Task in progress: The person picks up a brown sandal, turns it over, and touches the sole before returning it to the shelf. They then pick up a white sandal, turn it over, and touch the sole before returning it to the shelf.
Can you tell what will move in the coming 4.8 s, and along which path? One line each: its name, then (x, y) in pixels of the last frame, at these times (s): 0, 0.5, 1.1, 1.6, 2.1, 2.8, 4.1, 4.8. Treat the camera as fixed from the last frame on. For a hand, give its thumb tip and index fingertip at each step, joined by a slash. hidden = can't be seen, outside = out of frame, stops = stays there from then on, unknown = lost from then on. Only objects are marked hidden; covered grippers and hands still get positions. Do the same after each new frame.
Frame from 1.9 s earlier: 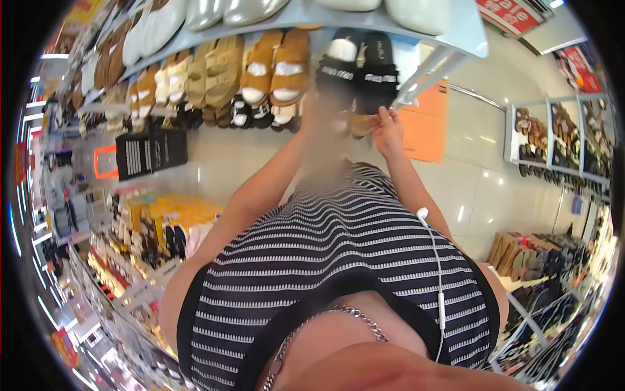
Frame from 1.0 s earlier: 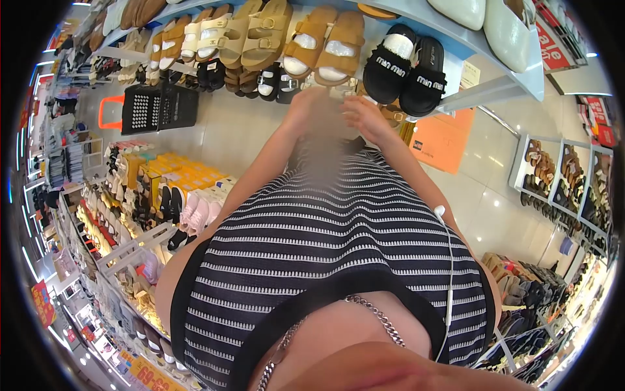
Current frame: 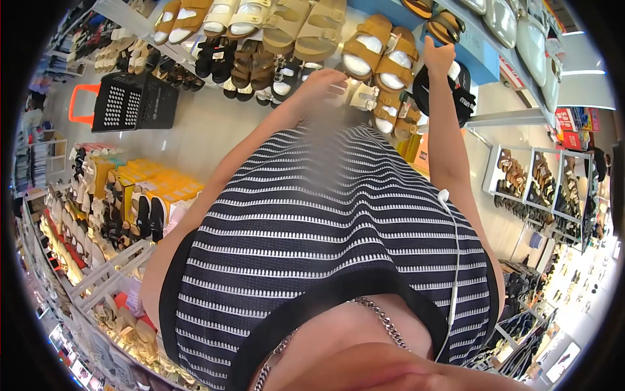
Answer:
brown two-strap sandal: (396, 59) (396, 59) (398, 62) (403, 91) (388, 121) (387, 133) (371, 102) (345, 112)
left hand: (340, 75)/(346, 78) (340, 86)/(345, 85) (331, 77)/(347, 90) (339, 73)/(361, 86) (349, 135)/(365, 129) (366, 113)/(363, 107) (362, 82)/(356, 61) (326, 82)/(358, 93)
right hand: (424, 37)/(445, 43) (428, 45)/(443, 44) (393, 85)/(389, 82) (423, 137)/(419, 119) (449, 123)/(416, 105) (419, 111)/(388, 111) (403, 98)/(366, 93) (377, 111)/(377, 98)

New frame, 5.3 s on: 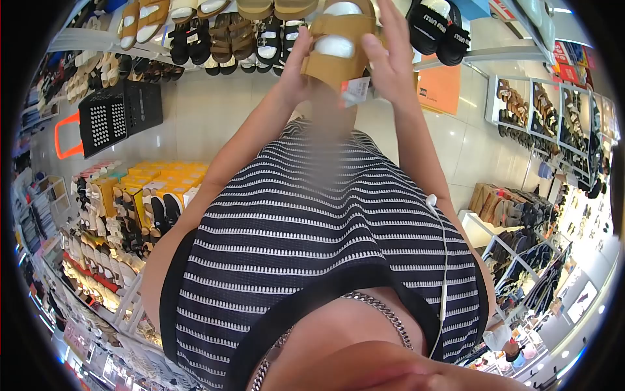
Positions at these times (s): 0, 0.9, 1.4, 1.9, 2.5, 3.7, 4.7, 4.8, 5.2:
brown two-strap sandal: (335, 61) (359, 38) (393, 36) (427, 53) (405, 74) (398, 57) (395, 8) (392, 5) (388, 5)
left hand: (301, 27)/(342, 33) (323, 14)/(346, 10) outside (420, 39)/(414, 16) (397, 42)/(354, 5) (339, 54)/(357, 46) (378, 37)/(377, 34) (363, 34)/(357, 31) (345, 25)/(321, 13)
right hand: (369, 32)/outside (405, 56)/(373, 49) (402, 79)/(401, 51) (425, 83)/(409, 73) (417, 101)/(396, 96) (444, 49)/(435, 41) (395, 43)/(389, 39) (394, 40)/(389, 35) (390, 39)/(396, 34)

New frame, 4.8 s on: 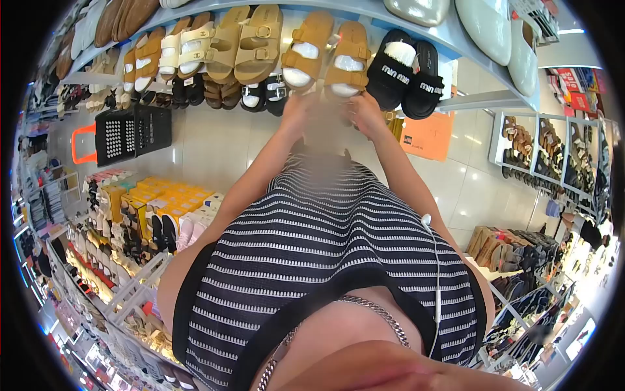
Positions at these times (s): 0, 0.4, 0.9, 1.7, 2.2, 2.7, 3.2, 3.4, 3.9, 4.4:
brown two-strap sandal: (307, 51) (306, 51) (307, 53) (301, 52) (301, 52) (303, 49) (298, 78) (292, 81) (256, 70) (229, 75)
left hand: (314, 96)/(313, 91) (298, 88)/(280, 74) (302, 90)/(287, 66) (275, 91)/(277, 84) (196, 84)/(241, 53) (201, 112)/(235, 85) (236, 81)/(273, 69) (247, 68)/(291, 58) (231, 66)/(259, 56) (206, 73)/(241, 58)
right hand: (349, 98)/(347, 92) (346, 98)/(357, 89) (349, 91)/(364, 81) (328, 106)/(330, 106) (306, 97)/(298, 101) (297, 85)/(292, 84) (324, 126)/(314, 115) (335, 126)/(322, 104) (263, 98)/(275, 50) (241, 114)/(252, 56)

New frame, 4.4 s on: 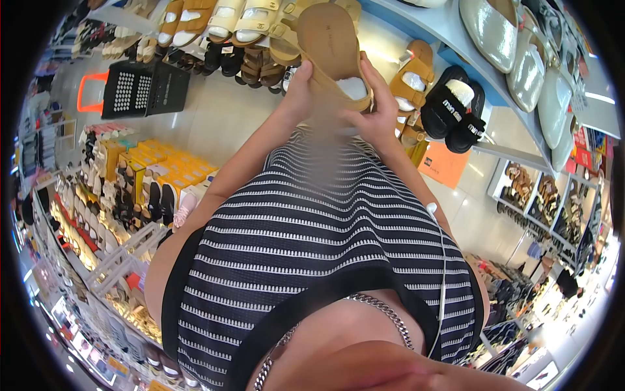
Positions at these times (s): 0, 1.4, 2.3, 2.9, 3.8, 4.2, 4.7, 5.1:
brown two-strap sandal: (334, 68) (356, 87) (354, 95) (347, 103) (322, 85) (319, 64) (348, 67) (360, 97)
left hand: (302, 54)/(334, 51) (352, 57)/(366, 71) (351, 64)/(380, 75) (349, 85)/(370, 97) (303, 58)/(331, 57) (257, 58)/(300, 37) (269, 66)/(298, 48) (337, 68)/(357, 73)
right hand: (332, 113)/(364, 60) (423, 87)/(421, 85) (352, 133)/(363, 87) (374, 120)/(389, 81) (379, 97)/(365, 62) (386, 74)/(368, 70) (424, 75)/(398, 50) (408, 77)/(396, 62)

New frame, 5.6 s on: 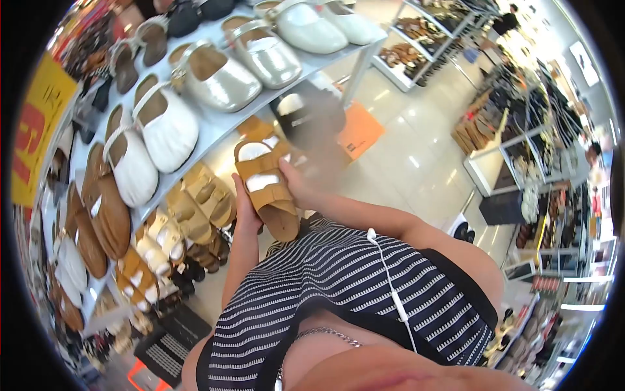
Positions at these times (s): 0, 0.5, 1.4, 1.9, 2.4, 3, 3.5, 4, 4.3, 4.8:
brown two-strap sandal: (267, 186) (282, 194) (249, 188) (259, 176) (241, 175) (239, 165) stops
left hand: (233, 174)/(261, 165) (251, 178)/(276, 173) (214, 184)/(233, 169) (233, 211)/(242, 195) (244, 204)/(244, 192) (243, 193)/(240, 196) (253, 233)/(255, 228) (239, 330)/(235, 325) (246, 357)/(243, 352) (254, 382)/(251, 377)
right hand: (282, 158)/(265, 163) (301, 170)/(282, 175) (273, 211)/(265, 198) (274, 131)/(269, 132) (294, 180)/(287, 184) (292, 169)/(287, 175) (273, 224)/(272, 228) (236, 299)/(238, 302) (229, 329)/(231, 331) (216, 371)/(220, 373)

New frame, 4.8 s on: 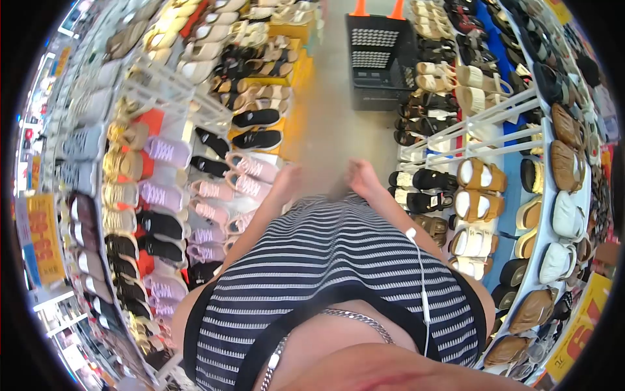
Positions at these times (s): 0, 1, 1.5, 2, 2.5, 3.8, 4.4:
brown two-strap sandal: (478, 205) (478, 205) (478, 205) (478, 205) (478, 205) (481, 215) (441, 177)
left hand: (297, 167)/(304, 167) (385, 71)/(386, 76) (415, 40)/(415, 45) (435, 49)/(433, 52) (416, 78)/(412, 80) (409, 111)/(405, 112) (460, 165)/(443, 188)
right hand: (351, 161)/(344, 160) (427, 115)/(425, 114) (434, 74)/(432, 72) (434, 95)/(432, 94) (411, 134)/(410, 133) (458, 228)/(458, 229) (385, 174)/(393, 181)

